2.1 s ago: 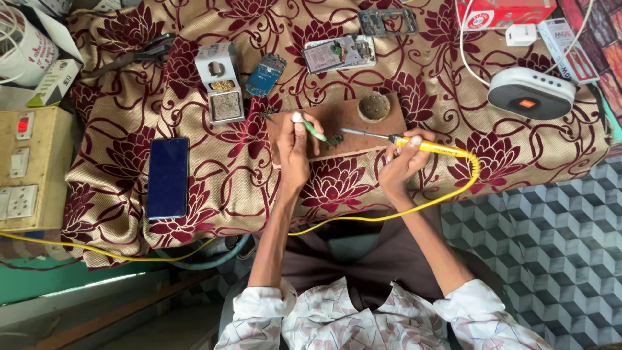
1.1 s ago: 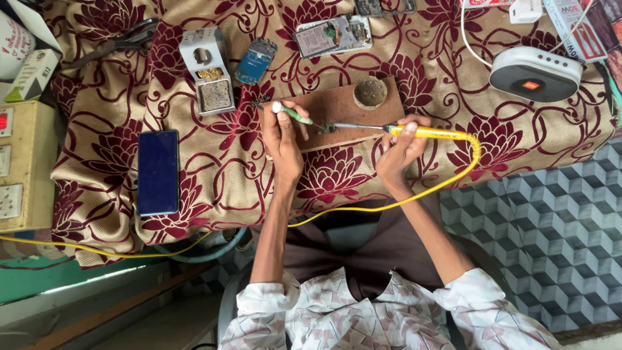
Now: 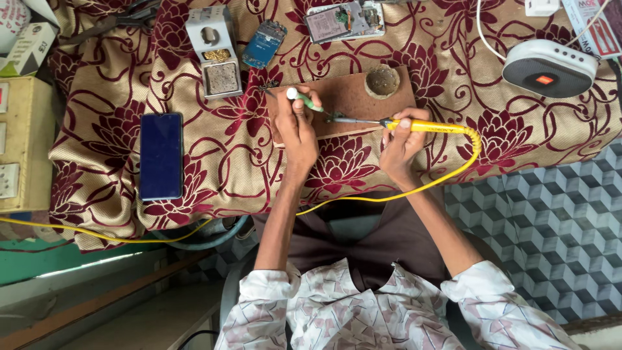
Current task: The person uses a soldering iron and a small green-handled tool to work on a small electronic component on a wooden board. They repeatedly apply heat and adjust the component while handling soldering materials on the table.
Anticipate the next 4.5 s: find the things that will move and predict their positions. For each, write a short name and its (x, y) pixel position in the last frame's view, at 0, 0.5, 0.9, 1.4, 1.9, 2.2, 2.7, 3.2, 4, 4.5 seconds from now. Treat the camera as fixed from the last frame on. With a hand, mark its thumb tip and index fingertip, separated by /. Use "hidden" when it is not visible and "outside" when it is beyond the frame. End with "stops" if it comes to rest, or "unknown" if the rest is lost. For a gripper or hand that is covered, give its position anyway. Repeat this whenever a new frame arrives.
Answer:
yellow soldering iron: (404, 124) (400, 125) (387, 117) (369, 96) (347, 64) (347, 70) (350, 74) (355, 84) (370, 85) (443, 107)
green-handled screwdriver: (308, 101) (308, 102) (305, 101) (303, 101) (304, 102) (305, 105) (294, 102) (296, 106) stops
left hand: (296, 98)/(308, 92) (296, 97)/(306, 93) (293, 97)/(305, 93) (292, 95)/(301, 91) (292, 95)/(301, 94) (292, 97)/(302, 93) (283, 97)/(293, 91) (282, 101)/(294, 96) (287, 103)/(298, 97) (288, 101)/(297, 95)
right hand: (404, 119)/(397, 117) (400, 116)/(394, 118) (384, 106)/(384, 110) (353, 90)/(361, 100) (327, 73)/(344, 70) (332, 82)/(337, 67) (335, 83)/(345, 64) (339, 92)/(338, 86) (352, 79)/(367, 87) (437, 103)/(447, 96)

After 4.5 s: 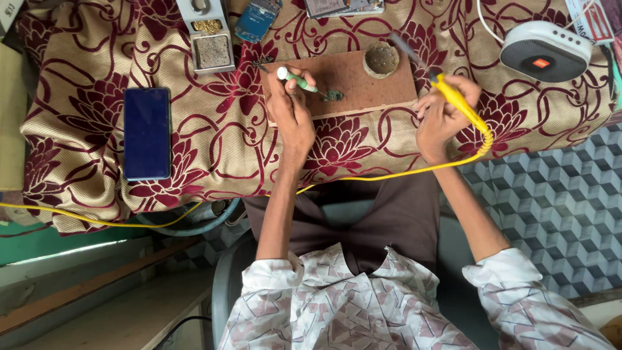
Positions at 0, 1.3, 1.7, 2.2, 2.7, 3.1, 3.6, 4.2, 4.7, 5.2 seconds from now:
yellow soldering iron: (447, 91) (426, 95) (442, 107) (424, 112) (409, 111) (403, 112) (403, 114) (394, 99) (366, 63) (365, 63)
green-handled screwdriver: (300, 83) (298, 83) (292, 86) (282, 89) (290, 88) stops
left hand: (289, 78)/(298, 73) (287, 79)/(295, 70) (278, 82)/(288, 73) (269, 85)/(281, 79) (275, 86)/(286, 77) (279, 85)/(287, 76) (279, 85)/(287, 76) stops
right hand: (441, 87)/(452, 79) (418, 94)/(422, 83) (437, 108)/(440, 93) (426, 117)/(422, 99) (411, 108)/(405, 101) (406, 111)/(399, 104) (404, 111)/(399, 106) (392, 89)/(391, 94) (358, 61)/(370, 59) (344, 61)/(358, 75)

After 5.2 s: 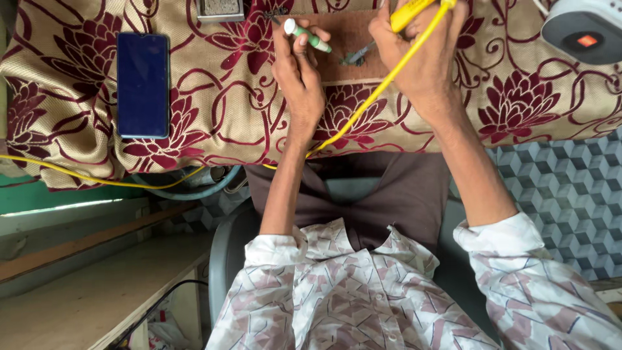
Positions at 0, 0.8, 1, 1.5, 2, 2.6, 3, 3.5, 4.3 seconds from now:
yellow soldering iron: (402, 18) (480, 51) (503, 75) (529, 58) (506, 57) (510, 52) (511, 55) (506, 59) (517, 51)
green-handled screwdriver: (311, 39) (308, 31) (313, 22) (321, 34) stops
left hand: (297, 36)/(304, 24) (295, 29)/(302, 14) (306, 29)/(311, 12) (347, 77)/(336, 39) (346, 96)/(358, 73) outside outside outside (331, 90)/(320, 35)
right hand: (378, 14)/(392, 32) (475, 35)/(480, 39) (494, 64)/(508, 59) (519, 45)/(538, 41) (498, 45)/(513, 37) (500, 43)/(513, 36) (499, 45)/(514, 36) (494, 46)/(513, 39) (508, 44)/(516, 31)

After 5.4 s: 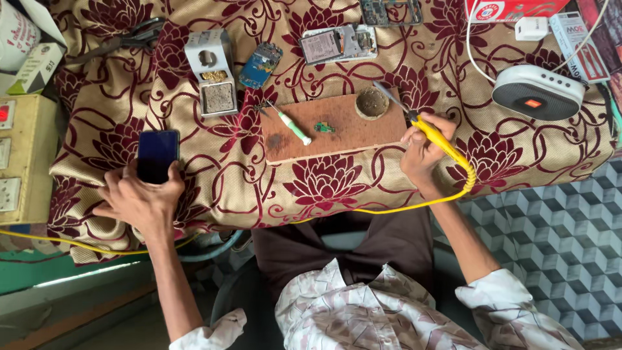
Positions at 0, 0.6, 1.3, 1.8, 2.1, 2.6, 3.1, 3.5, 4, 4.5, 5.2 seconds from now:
green-handled screwdriver: (289, 122) (289, 122) (289, 122) (289, 122) (286, 119) (300, 141) (305, 134) (281, 139) (286, 137) (306, 141) (291, 135)
left hand: (167, 170)/(132, 170) (172, 174)/(134, 171) (177, 166)/(137, 169) (246, 152)/(224, 124) (305, 162)/(307, 127) (288, 157)/(307, 146) (291, 137)/(301, 130) (263, 140)/(270, 134) (270, 135)/(280, 134) (290, 140)/(297, 135) (273, 136)/(281, 132)
right hand: (417, 131)/(426, 116) (416, 128)/(428, 116) (416, 132)/(427, 116) (418, 125)/(423, 117) (417, 121)/(420, 116) (410, 119)/(415, 113) (409, 122)/(414, 116) (415, 120)/(418, 113) stops

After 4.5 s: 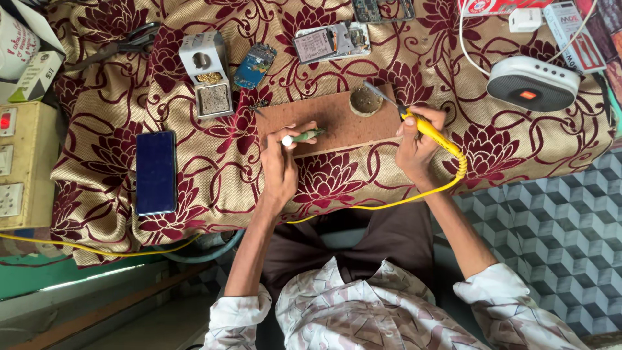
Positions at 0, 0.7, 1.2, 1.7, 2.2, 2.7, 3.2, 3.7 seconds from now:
green-handled screwdriver: (302, 137) (287, 132) (294, 158) (287, 123) stops
small green circuit board: (319, 131) (316, 132) (323, 147) (329, 160) (329, 160) (331, 157) (321, 131) (321, 131)
left hand: (288, 137)/(295, 132) (271, 133)/(279, 130) (277, 158)/(283, 148) (267, 167)/(293, 151) (308, 174)/(321, 159) (311, 168)/(319, 154) (295, 132)/(300, 117) (187, 164)/(160, 171)

